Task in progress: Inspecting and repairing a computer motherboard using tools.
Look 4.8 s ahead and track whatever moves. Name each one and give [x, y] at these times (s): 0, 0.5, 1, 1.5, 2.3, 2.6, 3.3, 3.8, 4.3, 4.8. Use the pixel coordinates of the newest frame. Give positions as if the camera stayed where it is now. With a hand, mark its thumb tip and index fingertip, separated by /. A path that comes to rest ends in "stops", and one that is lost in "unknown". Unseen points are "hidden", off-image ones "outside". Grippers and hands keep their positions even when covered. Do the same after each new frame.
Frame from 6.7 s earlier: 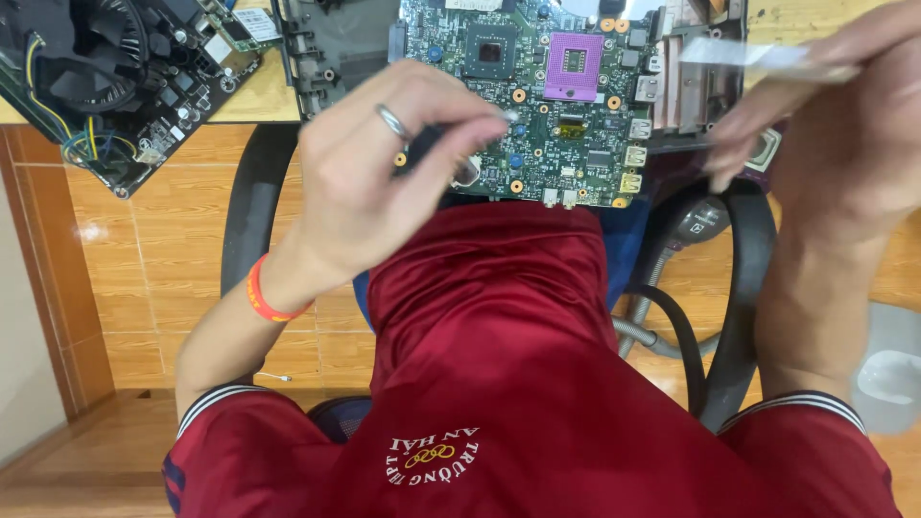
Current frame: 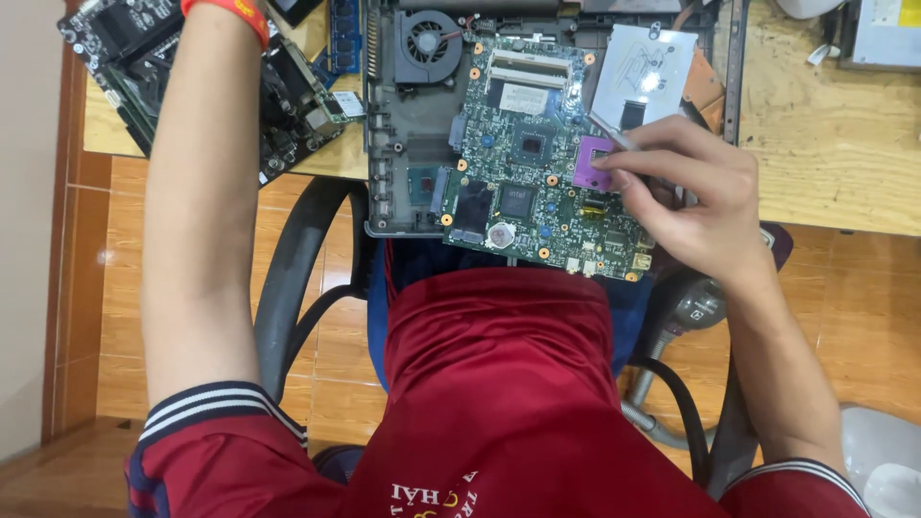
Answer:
silver precision screwdriver: [633, 148] [635, 153] [641, 163] [620, 228] [618, 246] [615, 232] [753, 161] [685, 162] [679, 165] [675, 160]
right hand: [622, 175]/[612, 164] [622, 177]/[611, 161] [630, 190]/[619, 175] [607, 229]/[637, 210] [598, 237]/[611, 221] [596, 227]/[617, 205] [714, 197]/[686, 185] [665, 162]/[654, 175] stops

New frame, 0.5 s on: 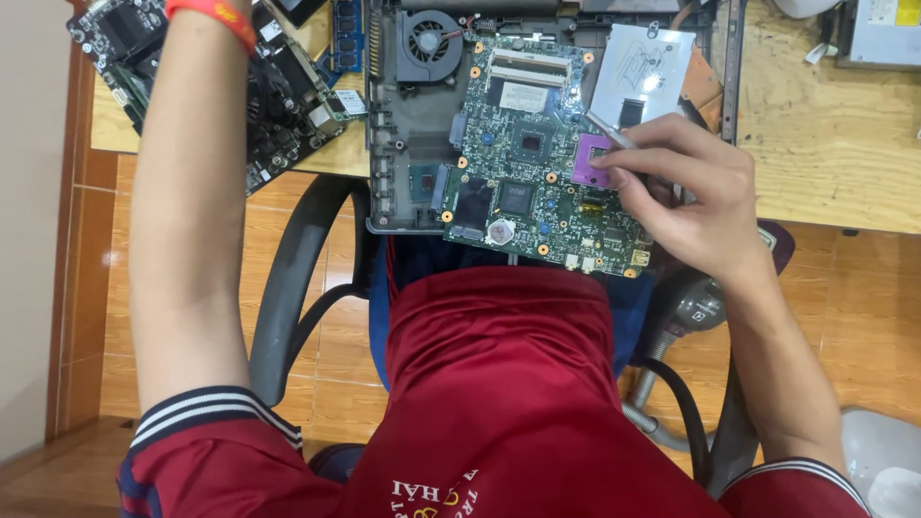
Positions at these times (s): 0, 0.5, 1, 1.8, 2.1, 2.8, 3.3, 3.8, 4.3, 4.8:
silver precision screwdriver: [630, 148] [636, 159] [616, 223] [613, 241] [611, 227] [747, 155] [680, 156] [675, 160] [670, 155] [663, 178]
right hand: [618, 173]/[606, 156] [625, 185]/[614, 171] [603, 225]/[632, 205] [595, 232]/[607, 216] [593, 223]/[612, 201] [709, 191]/[681, 180] [661, 157]/[650, 170] [655, 156]/[649, 171] [655, 155]/[648, 168] [632, 179]/[655, 193]

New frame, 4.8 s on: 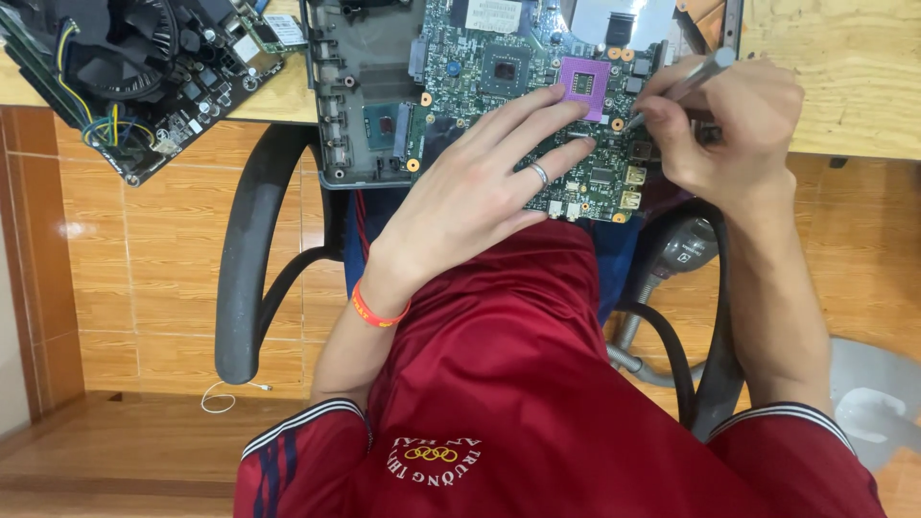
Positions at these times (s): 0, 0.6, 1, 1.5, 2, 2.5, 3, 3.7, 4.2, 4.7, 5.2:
silver precision screwdriver: [681, 91] [694, 89] [690, 96] [693, 89] [669, 73] [693, 79] [685, 77] [689, 107] [694, 100] [688, 91] [712, 102]
left hand: [541, 221]/[591, 141] [540, 218]/[588, 144] [537, 218]/[591, 144] [539, 216]/[592, 144] [534, 211]/[587, 140] [544, 221]/[590, 136] [683, 105]/[714, 47] [675, 132]/[690, 92] [678, 125]/[685, 85] [678, 122]/[683, 78] [630, 192]/[626, 149]
right hand: [644, 93]/[670, 110] [663, 104]/[652, 92] [665, 122]/[667, 114] [674, 115]/[660, 103] [644, 99]/[647, 87] [671, 95]/[661, 93] [665, 118]/[674, 113] [633, 186]/[629, 235] [606, 198]/[633, 241] [626, 196]/[630, 210] [709, 106]/[729, 75]

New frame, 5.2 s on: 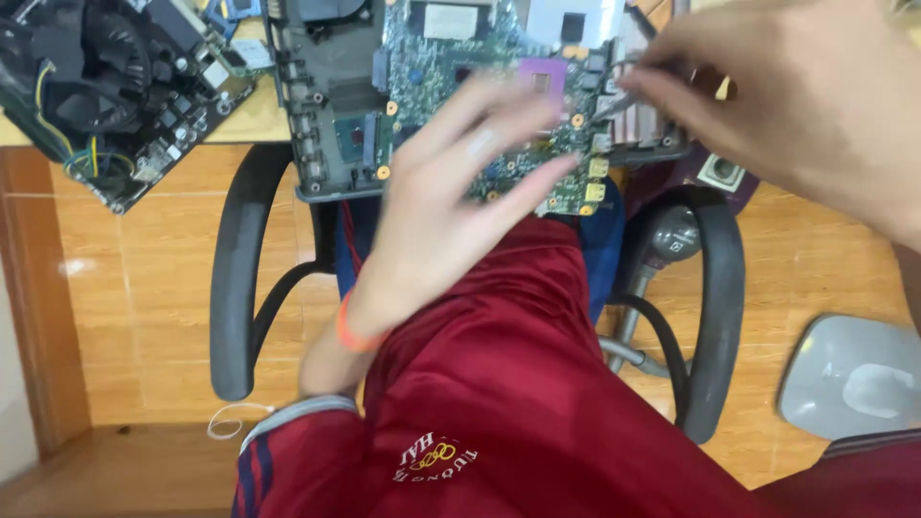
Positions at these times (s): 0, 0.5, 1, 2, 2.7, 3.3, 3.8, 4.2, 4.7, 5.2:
green laptop motherboard with purple socket: [492, 98] [492, 98] [486, 105] [485, 100] [486, 97] [488, 99] [491, 99] [476, 101] [473, 110] [458, 112]
silver precision screwdriver: [640, 89] [601, 123] [594, 121] [597, 115] [594, 114] [596, 117] [591, 128] [586, 137] [581, 148] [579, 149]
left hand: [569, 178]/[557, 138] [562, 235]/[599, 226] [561, 181]/[597, 180] [559, 173]/[606, 178] [562, 169]/[604, 169] [565, 173]/[607, 168] [566, 171]/[605, 173] [551, 180]/[594, 194] [539, 202]/[538, 184] [531, 196]/[531, 173]
right hand: [638, 93]/[653, 64] [603, 141]/[618, 115] [645, 118]/[654, 101] [672, 104]/[656, 100] [653, 103]/[683, 100] [616, 130]/[702, 106] [675, 106]/[695, 103] [646, 140]/[653, 97] [600, 158]/[626, 135] [605, 174]/[627, 143]

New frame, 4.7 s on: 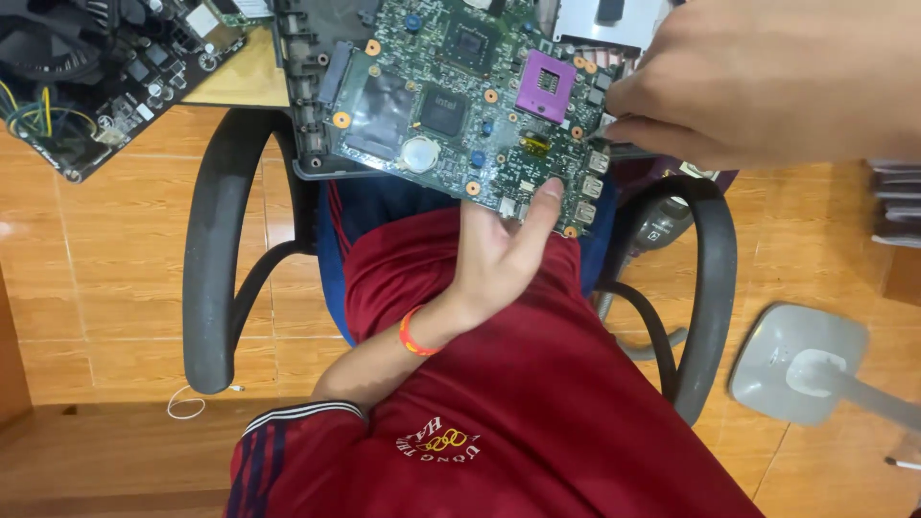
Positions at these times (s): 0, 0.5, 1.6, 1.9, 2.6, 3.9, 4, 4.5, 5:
green laptop motherboard with purple socket: [484, 78] [468, 77] [488, 92] [471, 86] [479, 111] [469, 115] [472, 111] [475, 111] [486, 120]
silver precision screwdriver: [604, 131] [603, 132] [597, 152] [586, 142] [618, 171] [597, 172] [597, 168] [601, 171] [613, 182]
left hand: [554, 187]/[554, 168] [547, 181]/[549, 155] [553, 183]/[551, 174] [544, 176]/[541, 175] [558, 212]/[555, 199] [551, 212]/[549, 199] [552, 210]/[548, 209] [558, 219]/[553, 212] [559, 224]/[552, 209]
right hand: [627, 143]/[654, 121] [631, 162]/[655, 130] [688, 179]/[666, 146] [688, 150]/[648, 106] [649, 214]/[680, 177] [669, 183]/[628, 136] [673, 174]/[635, 139] [666, 167]/[642, 128] [638, 218]/[679, 202]

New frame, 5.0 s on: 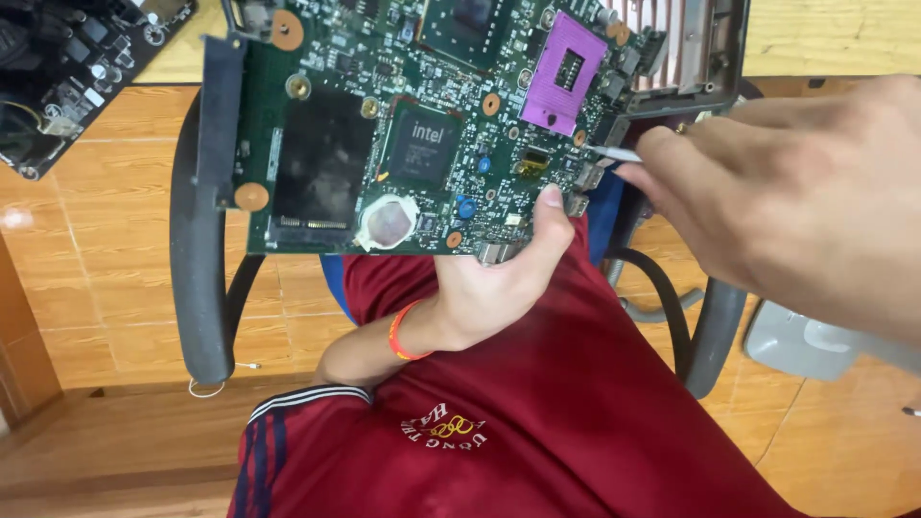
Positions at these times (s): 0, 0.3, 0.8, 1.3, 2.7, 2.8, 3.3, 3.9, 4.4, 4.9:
green laptop motherboard with purple socket: [478, 86] [459, 82] [397, 100] [432, 118] [461, 102] [460, 99] [465, 108] [488, 129] [492, 114] [534, 108]
silver precision screwdriver: [625, 155] [639, 164] [774, 228] [665, 189] [647, 167] [653, 168] [652, 172] [650, 176] [649, 168] [660, 160]
left hand: [562, 204]/[554, 187] [563, 216]/[553, 199] [532, 237]/[481, 180] [560, 246]/[520, 197] [580, 225]/[568, 203] [577, 221]/[566, 200] [583, 236]/[573, 205] [587, 244]/[586, 230] [591, 232]/[587, 211] [579, 214]/[583, 195]
right hand: [653, 197]/[700, 177] [668, 187]/[675, 171] [725, 239]/[720, 242] [692, 220]/[684, 175] [701, 201]/[682, 145] [704, 199]/[684, 153] [689, 210]/[674, 154] [667, 219]/[705, 167] [695, 195]/[706, 147] [669, 200]/[728, 194]

